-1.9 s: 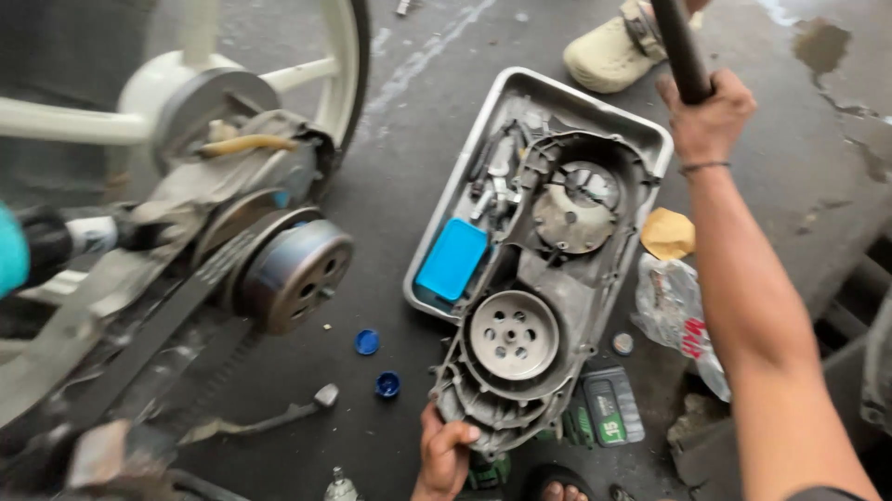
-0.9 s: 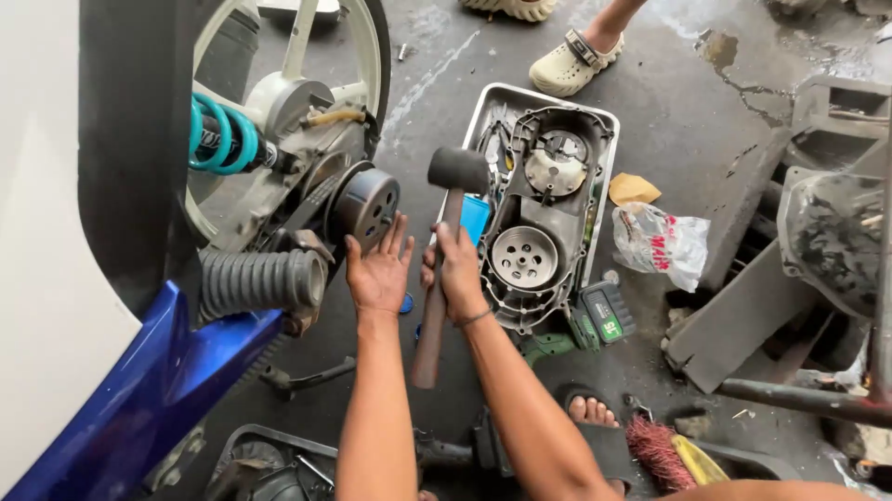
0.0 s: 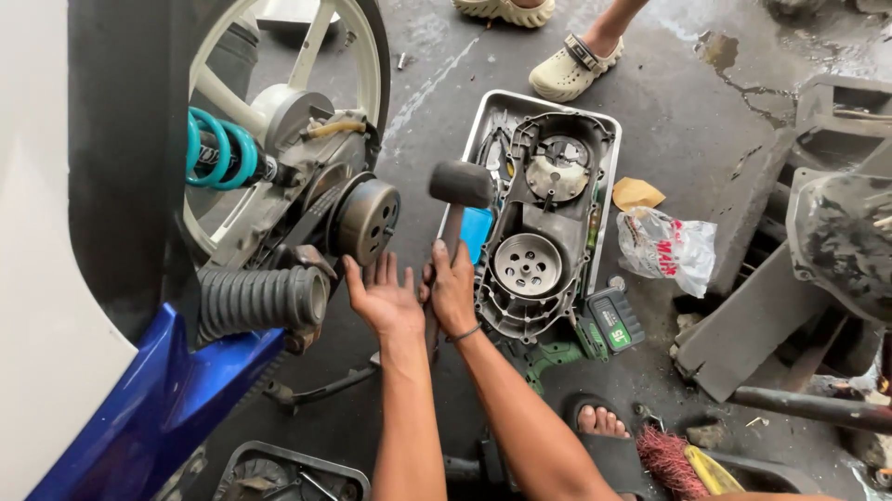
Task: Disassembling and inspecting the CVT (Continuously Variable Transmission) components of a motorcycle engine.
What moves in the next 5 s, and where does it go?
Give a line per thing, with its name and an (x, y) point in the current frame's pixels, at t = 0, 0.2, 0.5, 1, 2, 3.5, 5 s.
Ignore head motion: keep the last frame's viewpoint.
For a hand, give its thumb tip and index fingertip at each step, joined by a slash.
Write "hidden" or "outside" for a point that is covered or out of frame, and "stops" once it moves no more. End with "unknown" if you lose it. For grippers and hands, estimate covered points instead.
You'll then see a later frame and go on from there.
rubber mallet with wooden handle: (452, 230) (450, 231) (435, 229) (427, 233) (446, 228) (454, 225) (443, 234)
left hand: (342, 250)/(372, 246) (328, 249)/(363, 243) (329, 248)/(364, 243) (328, 239)/(363, 245) (335, 255)/(358, 267) (329, 256)/(370, 260) (331, 268)/(366, 265)

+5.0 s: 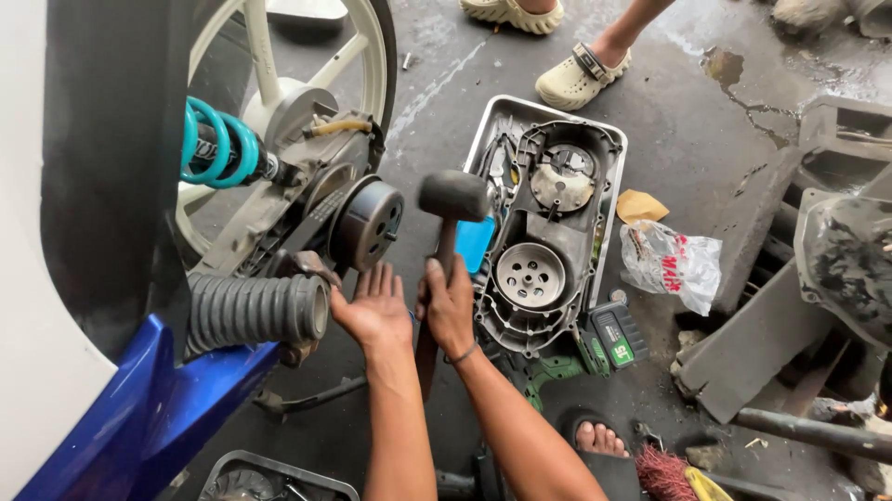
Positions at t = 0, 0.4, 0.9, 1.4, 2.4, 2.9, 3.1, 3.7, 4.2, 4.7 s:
rubber mallet with wooden handle: (446, 242) (433, 229) (476, 251) (475, 252) (515, 257) (506, 259) (438, 241) (472, 239) (469, 233) (465, 232)
left hand: (328, 273)/(364, 270) (318, 288)/(338, 279) (325, 303)/(339, 279) (311, 291)/(343, 269) (321, 299)/(342, 274) (304, 303)/(338, 267) (321, 300)/(343, 286) (326, 283)/(365, 266) (328, 280)/(363, 269) (343, 296)/(352, 284)
right hand: (436, 265)/(430, 266) (427, 259)/(423, 252) (448, 267)/(440, 269) (443, 265)/(441, 258) (490, 266)/(477, 258) (485, 271)/(474, 262) (432, 262)/(426, 259) (463, 253)/(451, 252) (459, 251)/(449, 248) (456, 249)/(447, 246)

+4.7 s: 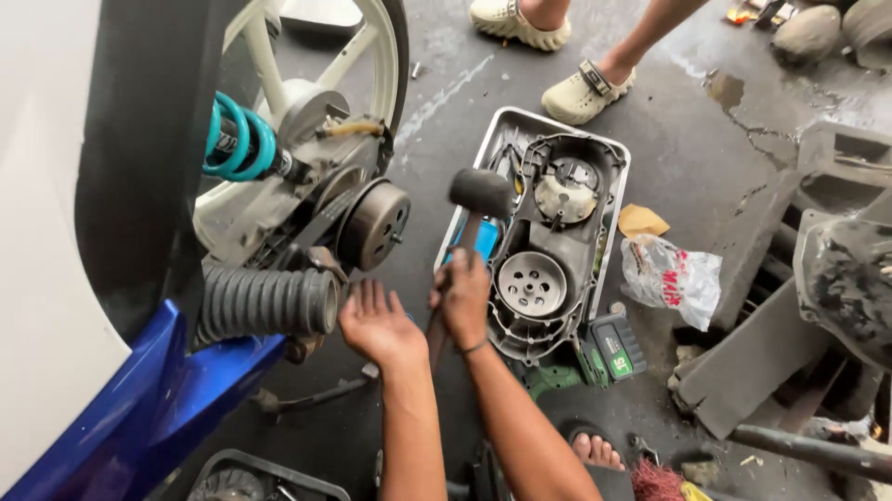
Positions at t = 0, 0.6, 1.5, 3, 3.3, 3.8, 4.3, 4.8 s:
rubber mallet with wooden handle: (468, 237) (494, 242) (503, 272) (447, 253) (437, 251) (485, 259) (467, 258) (498, 260)
left hand: (345, 294)/(354, 283) (359, 311)/(360, 299) (330, 325)/(353, 296) (348, 302)/(362, 300) (349, 282)/(373, 279) (331, 289)/(352, 262) (340, 303)/(345, 293) (333, 279)/(356, 257)
right hand: (459, 253)/(450, 250) (476, 256)/(467, 255) (494, 283)/(480, 284) (449, 265)/(439, 273) (435, 261)/(418, 270) (479, 269)/(461, 277) (457, 266)/(440, 275) (486, 273)/(469, 282)

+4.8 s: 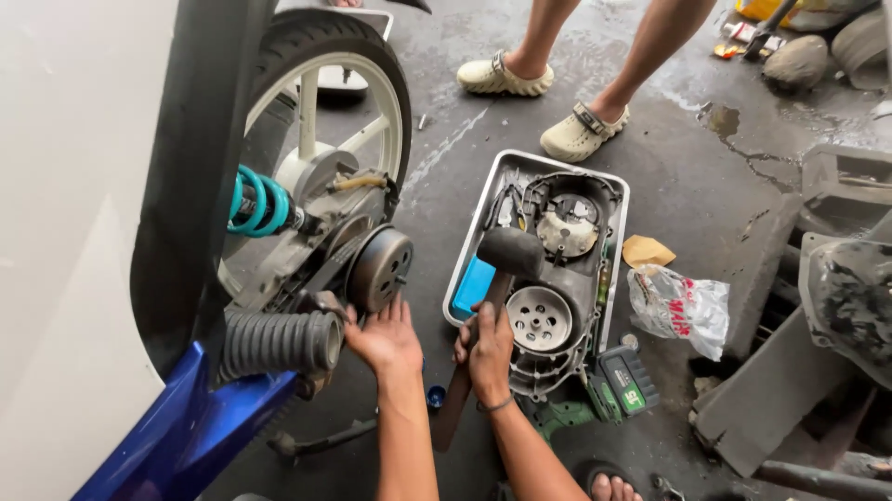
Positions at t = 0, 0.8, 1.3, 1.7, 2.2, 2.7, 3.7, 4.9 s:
rubber mallet with wooden handle: (496, 294) (474, 285) (476, 302) (435, 288) (462, 296) (438, 297) (468, 302) (462, 304)
left hand: (343, 318)/(365, 297) (348, 336)/(360, 324) (340, 334)/(355, 307) (348, 337)/(350, 324) (354, 300)/(393, 284) (358, 329)/(361, 328) (373, 337)/(385, 328) (367, 332)/(355, 320)
right hand: (485, 306)/(470, 316) (459, 300)/(440, 306) (472, 312)/(455, 322) (432, 302)/(417, 310) (456, 311)/(439, 319) (439, 309)/(425, 315) (456, 314)/(440, 323) (457, 320)/(441, 329)

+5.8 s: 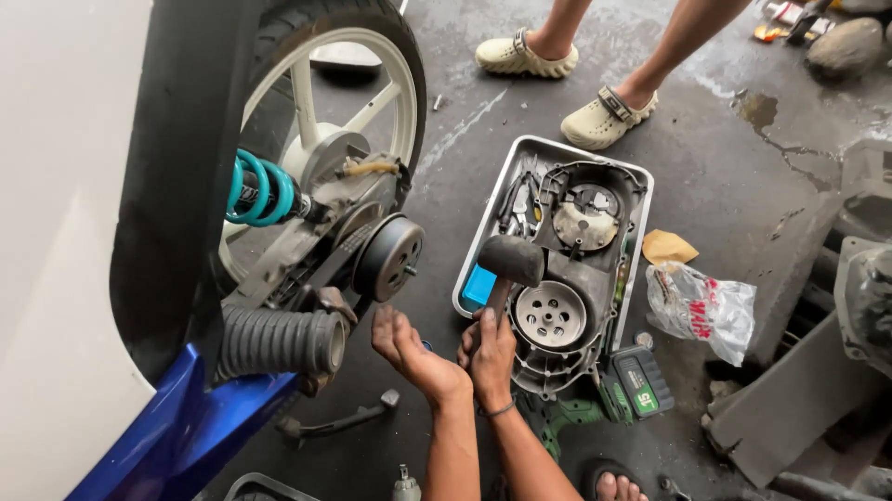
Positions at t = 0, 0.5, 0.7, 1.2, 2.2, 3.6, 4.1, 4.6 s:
rubber mallet with wooden handle: (498, 296) (473, 305) (464, 305) (461, 304) (472, 299) (436, 314) (617, 143) (622, 241)
left hand: (391, 322)/(379, 314) (371, 306)/(408, 292) (360, 316)/(387, 302) (349, 305)/(393, 279) (370, 320)/(365, 315) (356, 329)/(369, 328) (447, 327)/(442, 334) (470, 359)/(455, 347)
right hand: (490, 315)/(473, 323) (468, 315)/(452, 321) (447, 312)/(434, 318) (456, 315)/(441, 318) (464, 308)/(448, 316) (422, 314)/(418, 316) (594, 149)/(611, 138) (621, 254)/(629, 239)

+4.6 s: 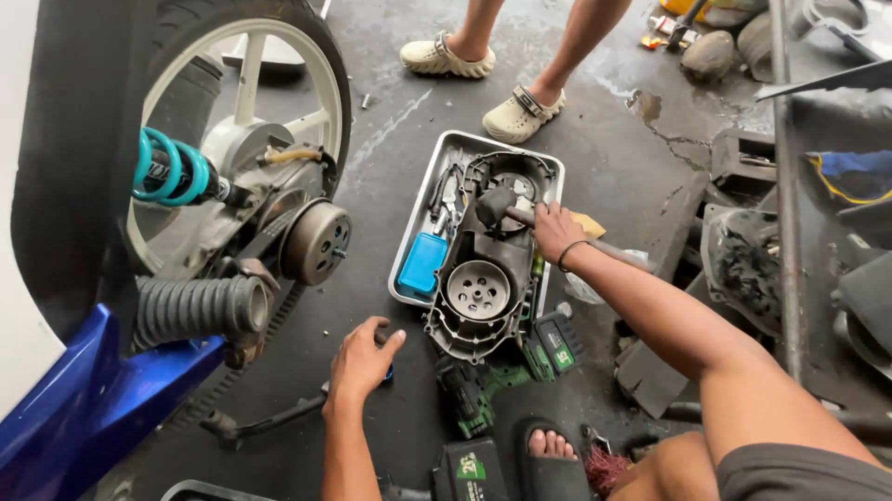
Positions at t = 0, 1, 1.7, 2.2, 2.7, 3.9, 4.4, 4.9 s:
silver clutch bell with holes: (477, 291) (490, 294) (494, 295) (475, 278) (358, 351) (336, 324) (361, 318) (363, 319)
left hand: (401, 337)/(387, 329) (478, 339)/(467, 313) (484, 338)/(464, 306) (521, 350)/(458, 251) (429, 483)/(380, 409) (313, 395)/(368, 308) (336, 370)/(368, 314) (341, 368)/(378, 316)
right hand: (537, 234)/(543, 220) (487, 307)/(490, 291) (493, 307)/(500, 299) (479, 288)/(490, 289) (383, 369)/(369, 331) (379, 367)/(373, 332) (377, 341)/(372, 315) (379, 334)/(370, 326)

